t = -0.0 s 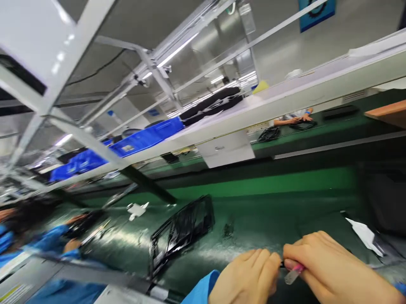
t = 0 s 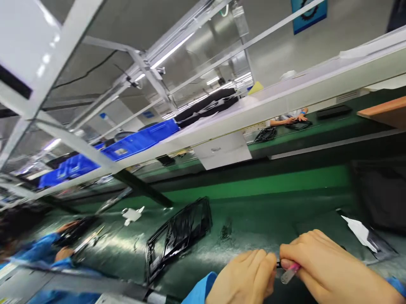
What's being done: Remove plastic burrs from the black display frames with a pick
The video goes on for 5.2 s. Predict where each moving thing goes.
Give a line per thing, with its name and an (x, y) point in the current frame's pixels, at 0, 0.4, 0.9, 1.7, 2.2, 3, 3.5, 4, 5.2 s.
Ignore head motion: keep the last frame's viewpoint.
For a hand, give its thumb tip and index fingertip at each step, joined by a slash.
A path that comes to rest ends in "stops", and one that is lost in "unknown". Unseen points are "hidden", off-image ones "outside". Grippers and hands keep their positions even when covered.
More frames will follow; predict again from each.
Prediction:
black plastic display frame: (278, 266) (278, 261) (279, 266) (279, 264) (279, 265) (279, 269) (277, 258) (279, 250) (279, 258)
pick with pink and clear handle: (291, 272) (286, 267) (287, 272) (286, 270) (289, 269) (295, 274) (289, 278) hidden (295, 283)
left hand: (270, 266)/(273, 274) (272, 266)/(272, 272) (271, 263)/(272, 281) (275, 267)/(277, 276) (272, 272)/(273, 278) (261, 260)/(267, 278) (266, 256)/(269, 267) (271, 251)/(275, 256) (264, 251)/(277, 256)
right hand: (304, 260)/(297, 279) (298, 261)/(295, 277) (295, 262)/(300, 282) (296, 261)/(302, 281) (297, 262)/(298, 282) (299, 259)/(303, 279) (306, 264)/(291, 268) unknown

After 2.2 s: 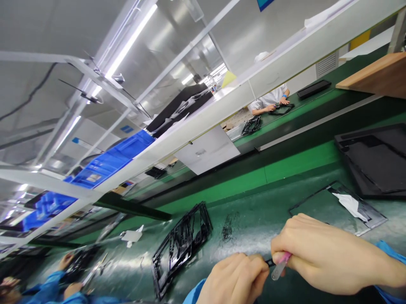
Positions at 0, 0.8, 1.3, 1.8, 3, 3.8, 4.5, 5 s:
black plastic display frame: (270, 264) (271, 268) (272, 253) (273, 245) (272, 255) (270, 255) (259, 255) (267, 256)
pick with pink and clear handle: (281, 265) (287, 270) (285, 271) hidden (290, 276) (290, 278) (293, 273) (290, 274)
left hand: (261, 276)/(266, 279) (252, 263)/(259, 281) (260, 254)/(264, 266) (266, 247)/(270, 252) (254, 253)/(269, 254) (250, 251)/(262, 260) (226, 256)/(234, 264) (263, 283)/(276, 284)
right hand: (289, 257)/(291, 277) (290, 252)/(295, 273) (300, 253)/(286, 260) unknown

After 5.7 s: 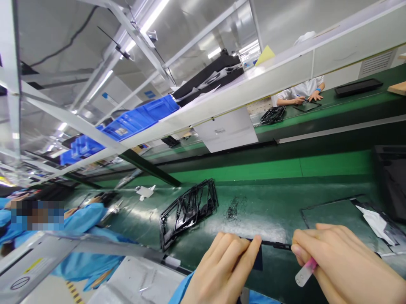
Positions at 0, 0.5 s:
black plastic display frame: (275, 248) (263, 249)
left hand: (248, 269)/(262, 242) (224, 240)/(233, 233)

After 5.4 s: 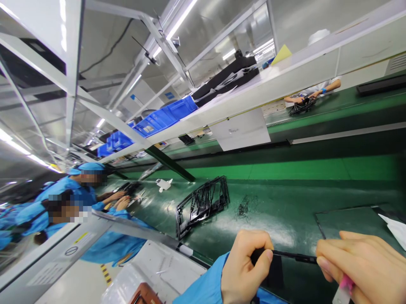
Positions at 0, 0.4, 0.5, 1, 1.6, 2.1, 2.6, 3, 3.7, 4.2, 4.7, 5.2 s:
black plastic display frame: (289, 260) (282, 252) (284, 254) (290, 256) (290, 256) (285, 256) (285, 254) (285, 254) (286, 255) (287, 253) (288, 252) (290, 258)
pick with pink and clear handle: hidden (319, 272) (312, 275) (319, 286) (316, 283) (318, 281) (319, 277) (320, 277) (321, 277) (326, 275) (325, 272) (329, 291)
left hand: (264, 251)/(263, 267) (264, 245)/(269, 261) (267, 244)/(277, 254) (270, 241)/(277, 252) (266, 237)/(272, 249) (258, 237)/(260, 250) (241, 234)/(243, 246) (227, 232)/(230, 243) (202, 230)/(200, 238) (248, 225)/(247, 229) (257, 223)/(266, 215) (275, 241)/(277, 264)

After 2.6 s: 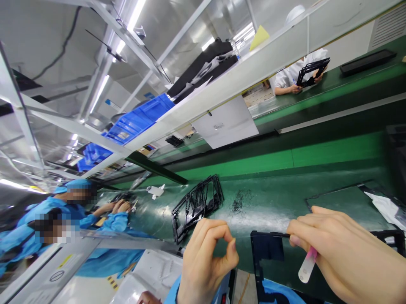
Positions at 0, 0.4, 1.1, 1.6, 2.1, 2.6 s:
pick with pink and clear handle: (308, 263) (309, 263) (310, 263) (315, 260) (314, 257) (318, 275)
left hand: (227, 234)/(230, 246) (214, 234)/(217, 245) (188, 235)/(186, 244) (239, 221)/(239, 225) (246, 219)/(256, 209) (262, 236)/(267, 257)
right hand: (322, 252)/(295, 256) (310, 251)/(296, 256) (308, 246)/(295, 252) (317, 242)/(293, 243) (316, 239)/(294, 245) (319, 250)/(296, 254)

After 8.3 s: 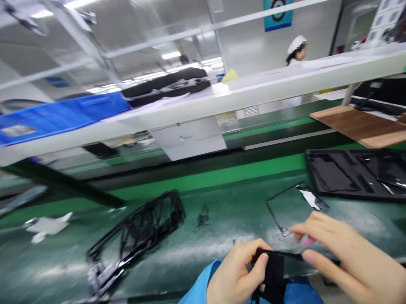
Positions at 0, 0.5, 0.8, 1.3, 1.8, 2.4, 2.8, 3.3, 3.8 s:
black plastic display frame: (280, 269) (243, 269) (242, 259) (248, 258) (248, 263) (248, 265) (249, 263) (248, 265) (247, 268)
pick with pink and clear handle: (307, 242) (256, 265) (249, 257) (260, 258) (261, 264) (261, 266) (261, 264) (261, 265) (260, 268)
left hand: (271, 250)/(272, 264) (234, 257)/(241, 270) (231, 250)/(234, 268) (236, 265)/(241, 275) (236, 265)/(237, 277) (235, 271)/(238, 283) (234, 270)/(239, 279) (234, 269)/(237, 281) (232, 274)/(238, 283)
right hand: (296, 260)/(285, 245) (262, 257)/(256, 262) (269, 233)/(248, 242) (273, 232)/(248, 234) (275, 240)/(248, 239) (277, 238)/(249, 239) (281, 236)/(249, 237) (281, 239)/(249, 239) (281, 243)/(249, 243)

